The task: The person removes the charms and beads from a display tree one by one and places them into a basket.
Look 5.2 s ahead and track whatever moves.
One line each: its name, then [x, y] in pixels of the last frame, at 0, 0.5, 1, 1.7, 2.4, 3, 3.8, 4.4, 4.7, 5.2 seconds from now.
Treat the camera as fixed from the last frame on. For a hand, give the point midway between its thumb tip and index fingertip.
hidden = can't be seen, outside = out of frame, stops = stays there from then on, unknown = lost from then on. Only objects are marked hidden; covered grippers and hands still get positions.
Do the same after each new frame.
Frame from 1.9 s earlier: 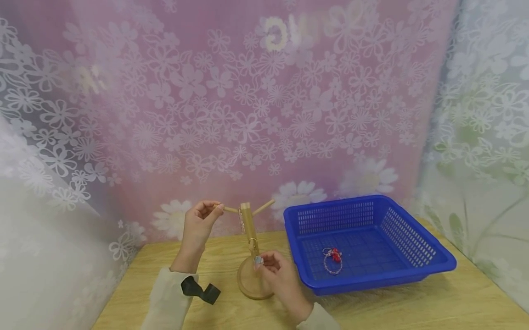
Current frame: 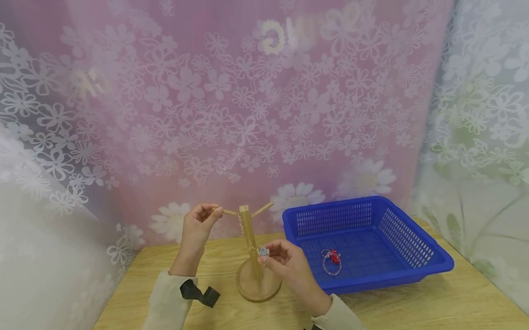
small cartoon charm keychain: [262, 253] [271, 250] [292, 246] [318, 239] [336, 225] [341, 220] [345, 217] [337, 247] stops
right hand: [267, 252] [275, 248] [295, 245] [321, 237] [341, 222] [346, 215] [349, 213] [349, 225] [346, 223] [340, 217]

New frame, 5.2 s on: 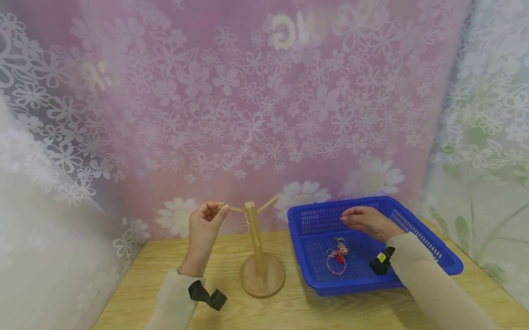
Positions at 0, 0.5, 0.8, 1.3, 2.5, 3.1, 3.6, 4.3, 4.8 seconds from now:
pink bead bracelet: [247, 220] [247, 220] [247, 220] [247, 220] [249, 223] [250, 223] [252, 225] [261, 217] [261, 217]
wooden display tree: [258, 248] [259, 248] [258, 248] [259, 248] [260, 248] [260, 249] [262, 249] [261, 243] [266, 242]
left hand: [232, 207] [233, 208] [234, 209] [239, 212] [245, 218] [250, 220] [247, 226] [244, 227] [249, 231]
right hand: [346, 217] [339, 214] [332, 216] [321, 219] [294, 232] [291, 233] [291, 231] [289, 222] [287, 219]

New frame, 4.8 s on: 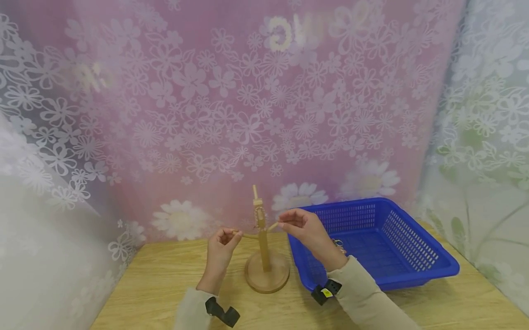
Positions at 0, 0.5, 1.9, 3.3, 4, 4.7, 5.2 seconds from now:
pink bead bracelet: [260, 218] [260, 218] [260, 219] [266, 222] [293, 225] [307, 230] [317, 221]
right hand: [284, 222] [279, 219] [269, 218] [276, 212] [297, 215] [312, 220] [320, 212]

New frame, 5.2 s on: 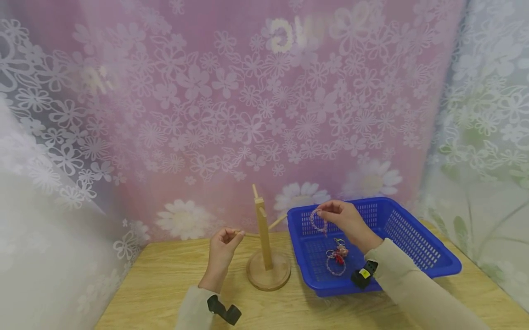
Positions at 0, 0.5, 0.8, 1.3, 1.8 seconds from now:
pink bead bracelet: [319, 220] [323, 216] [324, 216] [321, 223] [320, 233]
right hand: [322, 211] [326, 207] [327, 206] [324, 213] [324, 223]

